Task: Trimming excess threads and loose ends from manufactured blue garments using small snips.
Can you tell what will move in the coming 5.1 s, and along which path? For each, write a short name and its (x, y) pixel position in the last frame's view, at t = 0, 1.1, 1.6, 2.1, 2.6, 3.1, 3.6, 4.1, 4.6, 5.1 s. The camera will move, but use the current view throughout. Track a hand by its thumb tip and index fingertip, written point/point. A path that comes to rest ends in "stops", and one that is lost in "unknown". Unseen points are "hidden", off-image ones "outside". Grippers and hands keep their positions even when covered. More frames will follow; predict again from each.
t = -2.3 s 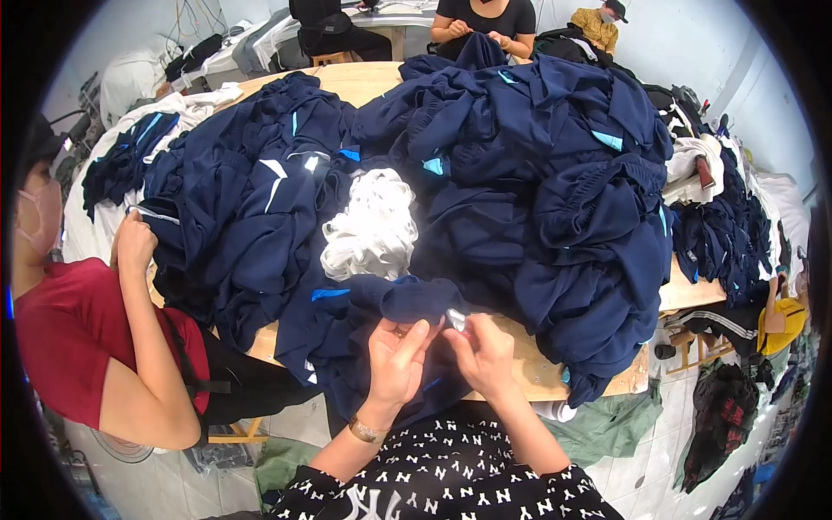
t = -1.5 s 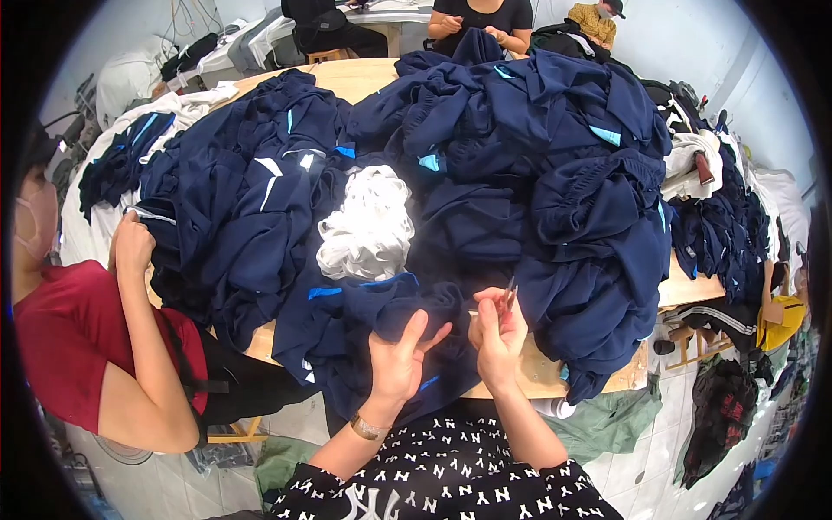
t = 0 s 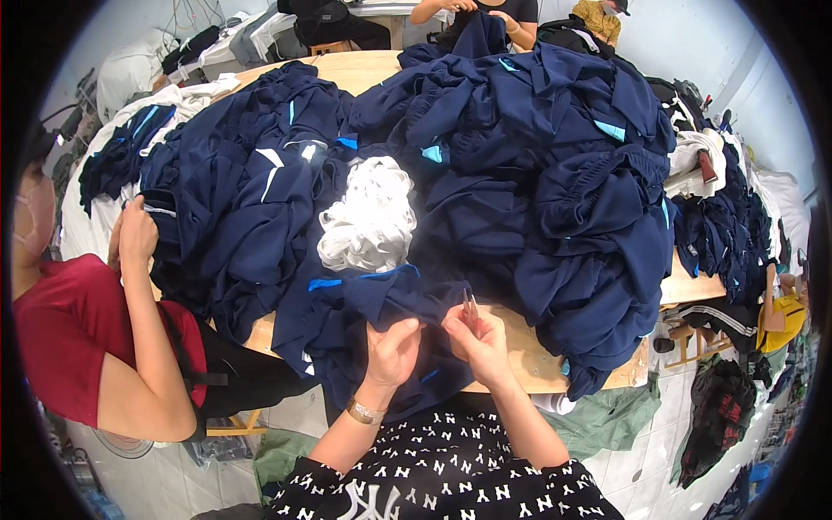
navy garment with blue trim: (364, 325) (361, 331) (361, 326) (361, 326) (380, 330) (384, 331) (381, 331) (381, 329) (405, 338) (490, 257)
red-handled thread snips: (469, 309) (457, 312) (459, 322) (477, 298) (511, 312) (506, 337) (491, 340) (508, 328) (438, 360) (603, 272)
left hand: (416, 319)/(408, 295) (418, 336)/(417, 309) (436, 326)/(434, 319) (428, 314)/(425, 313) (465, 304)/(463, 302) (468, 319)/(464, 318) (473, 326)/(467, 324) (460, 311)/(455, 312) (480, 283)/(474, 268) (448, 182)/(409, 184)
right hand: (448, 323)/(446, 327) (452, 305)/(449, 298) (456, 323)/(450, 312) (445, 307)/(461, 311) (479, 313)/(493, 326) (495, 338)/(511, 343) (485, 349)/(515, 342) (500, 337)/(518, 338) (437, 357)/(452, 357) (541, 243)/(584, 266)

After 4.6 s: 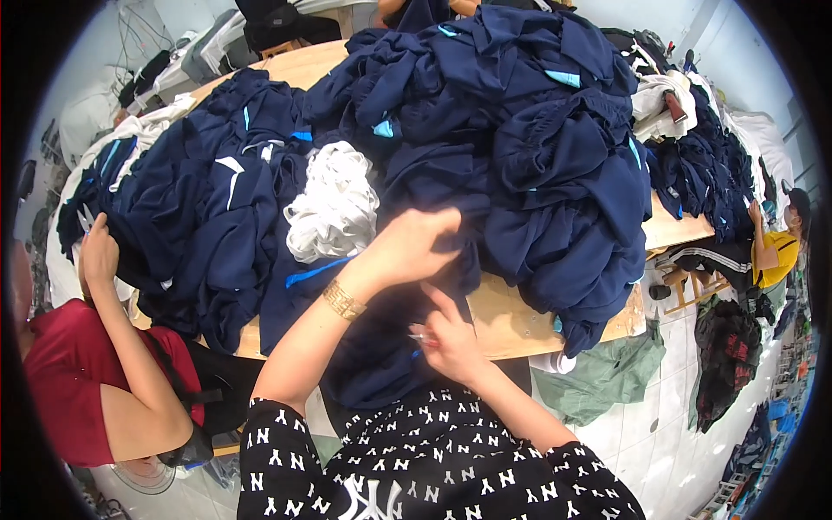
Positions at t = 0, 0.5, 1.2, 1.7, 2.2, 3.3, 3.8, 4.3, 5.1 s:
navy garment with blue trim: (383, 318) (434, 214) (374, 327) (385, 327) (392, 325) (381, 327) (380, 329) (385, 333) (380, 328)
red-handled thread snips: (422, 335) (568, 216) (408, 275) (438, 314) (453, 249) (450, 247) (416, 260) (419, 234) (391, 265)
left hand: (450, 250)/(441, 236) (366, 143)/(325, 153) (338, 315)/(319, 307) (380, 305)/(368, 293) (384, 308)/(376, 284) (318, 309)/(312, 300) (338, 306)/(342, 297) (369, 302)/(350, 288) (329, 284)/(328, 284)
right hand: (421, 333)/(436, 330) (494, 195)/(547, 212) (383, 308)/(376, 270) (406, 300)/(435, 307) (406, 279)/(445, 285) (421, 277)/(448, 276) (380, 285)/(414, 282) (373, 272)/(416, 271) (382, 276)/(404, 274)

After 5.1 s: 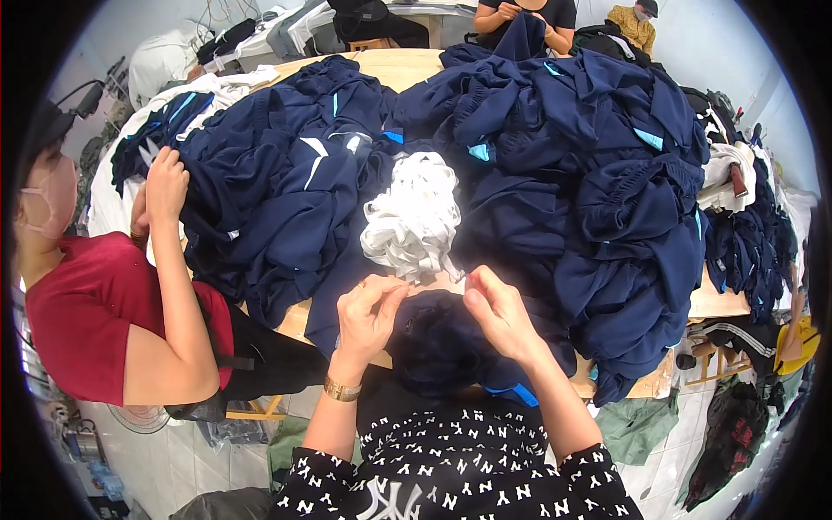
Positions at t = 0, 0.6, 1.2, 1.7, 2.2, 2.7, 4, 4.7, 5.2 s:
navy garment with blue trim: (442, 341) (441, 353) (442, 349) (443, 347) (446, 349) (447, 351) (429, 324) (441, 311) (438, 313)
red-handled thread snips: (468, 283) (434, 304) (441, 296) (484, 298) (472, 296) (465, 298) (493, 322) (532, 297) (523, 303)
left hand: (403, 286)/(401, 287) (405, 285)/(404, 290) (403, 281)/(403, 281) (434, 301)/(423, 297) (447, 320)/(433, 302) (454, 325)/(439, 305) (367, 260)/(350, 247) (414, 331)/(434, 315) (404, 306)/(440, 307)
right hand: (458, 291)/(477, 294) (432, 320)/(445, 297) (439, 312)/(452, 291) (455, 299)/(466, 283) (463, 304)/(487, 298) (457, 315)/(491, 307) (463, 339)/(486, 327) (495, 317)/(513, 313) (503, 314)/(508, 304)

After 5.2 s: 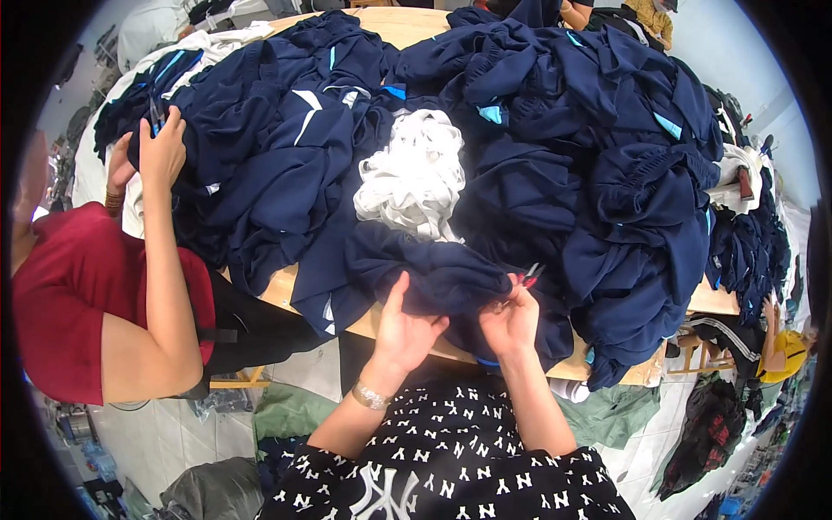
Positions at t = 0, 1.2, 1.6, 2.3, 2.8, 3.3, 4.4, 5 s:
navy garment with blue trim: (435, 283) (448, 280) (449, 286) (435, 301) (429, 315) (427, 327) (426, 300) (422, 302)
red-handled thread snips: (526, 278) (501, 310) (475, 328) (475, 277) (460, 277) (451, 262) (459, 316) (447, 325)
left hand: (400, 275)/(439, 277) (422, 291)/(438, 281) (455, 305)/(442, 285) (444, 340)/(418, 309) (434, 320)/(419, 295) (430, 306)/(424, 301) (413, 317)/(410, 318) (418, 317)/(409, 316)
right hand: (505, 289)/(510, 278) (475, 309)/(499, 301) (452, 321)/(474, 317) (451, 316)/(468, 291) (441, 298)/(465, 285) (439, 287)/(453, 271) (433, 347)/(441, 314) (446, 337)/(475, 326)

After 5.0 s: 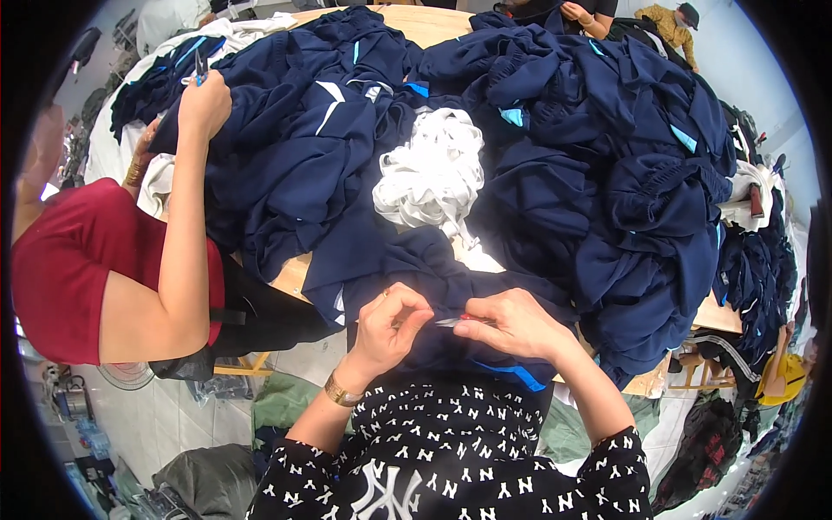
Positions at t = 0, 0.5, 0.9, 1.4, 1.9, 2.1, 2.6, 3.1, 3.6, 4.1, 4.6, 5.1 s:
navy garment with blue trim: (435, 296) (435, 297) (437, 297) (438, 295) (439, 302) (439, 298) (443, 288) (436, 298) (446, 302) (444, 300) (445, 320) (444, 327)
red-handled thread snips: (459, 321) (455, 325) (453, 324) (453, 326) (478, 297) (463, 291) (512, 273) (482, 262) (524, 271) (472, 271) (462, 297) (456, 303)
left hand: (431, 312)/(422, 310) (433, 313)/(424, 311) (434, 313)/(425, 311) (439, 317)/(427, 316) (417, 308)/(409, 306) (422, 317)/(413, 313) (445, 315)/(426, 298) (440, 315)/(430, 291) (437, 314)/(428, 288) (441, 315)/(431, 294) (438, 311)/(433, 295) (441, 317)/(435, 300)
right hand: (457, 332)/(486, 324) (452, 336)/(481, 328) (450, 335)/(477, 327) (447, 340)/(485, 329) (464, 295)/(467, 308) (435, 309)/(456, 307) (463, 277)/(489, 290) (447, 281)/(467, 276) (479, 286)/(507, 291) (465, 282)/(474, 288) (459, 312)/(485, 304) (456, 320)/(482, 304)

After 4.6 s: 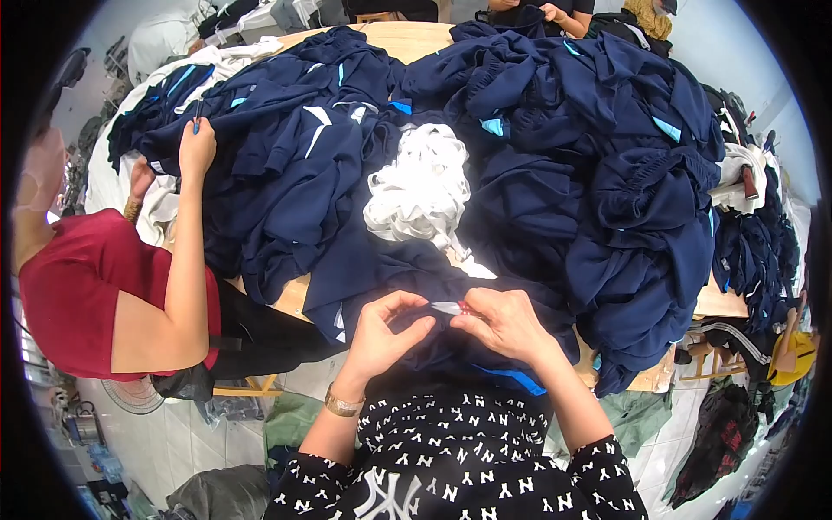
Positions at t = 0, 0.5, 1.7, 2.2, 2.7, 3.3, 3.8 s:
navy garment with blue trim: (439, 331) (439, 339) (413, 315) (418, 337) (431, 322) (427, 328) (426, 335)
red-handled thread snips: (454, 308) (449, 315) (473, 283) (444, 277) (497, 256) (454, 318) (447, 321)
left hand: (432, 323)/(426, 308) (435, 329)/(429, 313) (377, 288)/(399, 284) (392, 291)/(418, 282) (415, 322)/(409, 298) (416, 332)/(403, 305) (421, 340)/(403, 299)
right hand: (452, 323)/(477, 313) (450, 331)/(474, 314) (437, 305)/(462, 304) (407, 304)/(425, 284) (450, 276)/(473, 277) (447, 332)/(476, 323) (446, 335)/(476, 324)

